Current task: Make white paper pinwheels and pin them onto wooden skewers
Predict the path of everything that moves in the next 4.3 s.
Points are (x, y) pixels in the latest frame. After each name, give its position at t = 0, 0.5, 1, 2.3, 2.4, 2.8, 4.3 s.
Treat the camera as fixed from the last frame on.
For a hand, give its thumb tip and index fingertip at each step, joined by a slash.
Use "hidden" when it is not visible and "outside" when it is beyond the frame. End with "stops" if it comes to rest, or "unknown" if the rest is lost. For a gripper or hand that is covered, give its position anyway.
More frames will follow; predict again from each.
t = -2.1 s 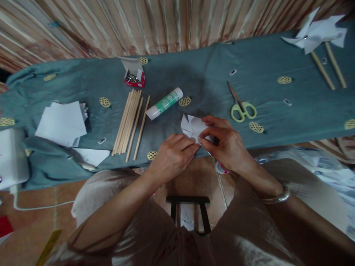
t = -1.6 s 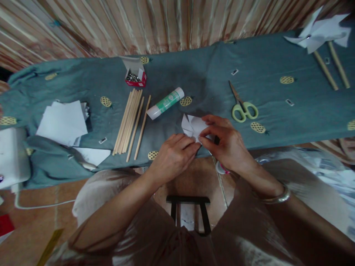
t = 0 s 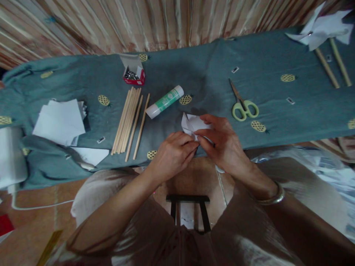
left hand: (198, 148)/(199, 147) (196, 148)/(196, 148) (196, 148)/(199, 144) (188, 142)/(194, 139) (184, 139)/(191, 136) (194, 147)/(194, 142) (194, 150)/(197, 145)
right hand: (201, 137)/(193, 137) (198, 141)/(188, 139) (206, 138)/(193, 137) (214, 125)/(210, 114) (213, 127)/(210, 116) (209, 130)/(208, 122) (200, 138)/(198, 141)

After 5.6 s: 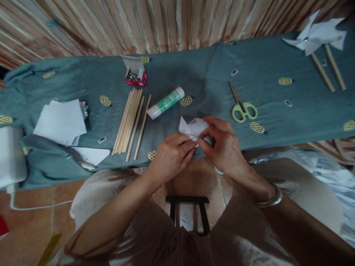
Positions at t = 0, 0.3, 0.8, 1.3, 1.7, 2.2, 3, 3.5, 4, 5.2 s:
white paper pinwheel without a skewer: (194, 130) (194, 130) (194, 130) (194, 130) (193, 129) (195, 130) (197, 132) (192, 139) stops
green and white glue stick: (166, 103) (166, 103) (166, 103) (166, 103) (166, 103) (166, 103) (166, 103) (166, 103) (165, 102) (204, 105)
left hand: (195, 149)/(197, 146) (195, 149)/(196, 146) (195, 149)/(198, 147) (195, 149)/(197, 146) (194, 149)/(197, 146) (194, 149)/(197, 145) (195, 150)/(197, 146) (167, 125)/(166, 116) (158, 112)/(156, 106) (161, 118)/(157, 106)
right hand: (201, 138)/(199, 141) (201, 139)/(199, 140) (201, 139)/(197, 137) (202, 140)/(194, 139) (203, 143)/(193, 138) (207, 139)/(194, 138) (214, 136)/(201, 131) (214, 124)/(205, 120) (206, 112)/(198, 104) (233, 103)/(225, 103)

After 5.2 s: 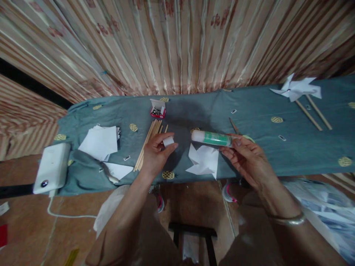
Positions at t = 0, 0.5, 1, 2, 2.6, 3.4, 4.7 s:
green and white glue stick: (212, 138) (199, 144) (193, 150) (192, 149) (197, 156) (219, 160) (219, 151)
white glue stick cap: (169, 141) hidden hidden hidden (174, 146) stops
left hand: (179, 145)/(175, 135) (196, 149)/(194, 144) (191, 150)/(190, 145) (190, 137)/(191, 139) (201, 146)/(199, 149) (235, 174)/(230, 156) (200, 172)/(205, 169)
right hand: (233, 140)/(228, 138) (216, 151)/(213, 142) (209, 159)/(201, 153) (199, 167)/(197, 157) (203, 174)/(199, 176) (235, 157)/(226, 152) (206, 161)/(208, 154)

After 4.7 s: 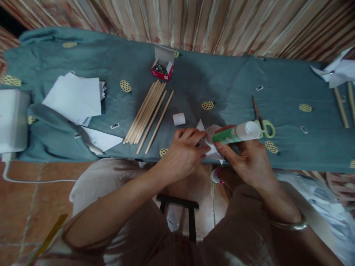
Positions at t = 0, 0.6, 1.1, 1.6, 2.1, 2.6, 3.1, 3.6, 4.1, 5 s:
white paper pinwheel without a skewer: (211, 143) (208, 143) (207, 143) (207, 144) (207, 144) (208, 144) (208, 144) (209, 144) (218, 144) (223, 148)
green and white glue stick: (234, 133) (228, 133) (226, 129) (225, 134) (229, 132) (227, 134) (227, 131) (228, 131) (274, 124) (244, 126)
white glue stick cap: (179, 119) (179, 119) (179, 119) (179, 119) (179, 119) (179, 119) (179, 119) (179, 119) (179, 119) (194, 122)
left hand: (204, 154)/(209, 152) (204, 155)/(208, 152) (203, 156)/(208, 152) (204, 158)/(209, 152) (204, 159)/(208, 153) (204, 159)/(208, 153) (204, 159)/(207, 153) (204, 158)/(207, 153) (210, 152)/(211, 145) (196, 130)/(198, 115)
right hand: (216, 142)/(218, 135) (212, 143)/(215, 141) (211, 140)/(213, 138) (212, 145)/(212, 140) (213, 142)/(216, 138) (212, 146)/(214, 141) (213, 142)/(216, 140) (214, 145)/(220, 145) (280, 119)/(260, 125) (251, 129)/(246, 124)

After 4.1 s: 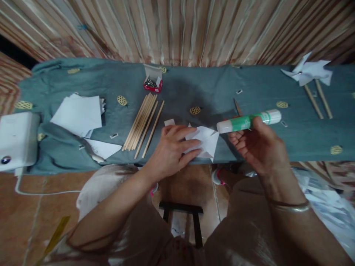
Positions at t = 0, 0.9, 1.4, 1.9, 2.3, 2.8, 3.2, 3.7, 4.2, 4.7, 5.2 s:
green and white glue stick: (248, 121) (221, 125) (212, 128) (209, 129) (203, 131) (178, 119) stops
white glue stick cap: (169, 123) (182, 126) (181, 127) (183, 130) (182, 134) (164, 126) stops
left hand: (198, 151)/(200, 144) (185, 133)/(185, 119) (185, 134)/(186, 120) (187, 135)/(190, 122) (193, 140)/(194, 127) (172, 127)/(170, 122) (200, 160)/(204, 155) (195, 162)/(204, 152) stops
right hand: (251, 117)/(238, 123) (226, 127)/(224, 124) (219, 129)/(218, 123) (214, 131)/(214, 127) (207, 130)/(205, 130) (220, 146)/(215, 143) (211, 155)/(207, 154) (208, 149)/(205, 149) (207, 146)/(204, 148) stops

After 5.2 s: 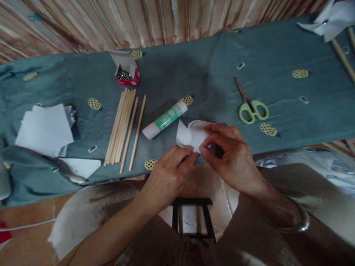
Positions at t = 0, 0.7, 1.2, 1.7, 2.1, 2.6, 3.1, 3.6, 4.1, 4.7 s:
white paper pinwheel without a skewer: (194, 137) (193, 137) (192, 134) (197, 138) (197, 136) (197, 135) (207, 144) (204, 143) stops
left hand: (193, 166)/(200, 156) (193, 165)/(201, 156) (194, 163)/(199, 156) (194, 161)/(198, 154) (188, 156)/(195, 151) (189, 156)/(196, 151) (197, 153)/(202, 149) (206, 165)/(205, 163) (205, 166)/(204, 162) (205, 167)/(208, 162)
right hand: (204, 146)/(202, 149) (203, 150)/(194, 145) (200, 153)/(191, 144) (218, 134)/(211, 118) (218, 130)/(214, 128) (214, 129)/(212, 130) (222, 156)/(221, 159) (228, 151)/(220, 156) (215, 153)/(212, 153) (211, 148)/(207, 151)

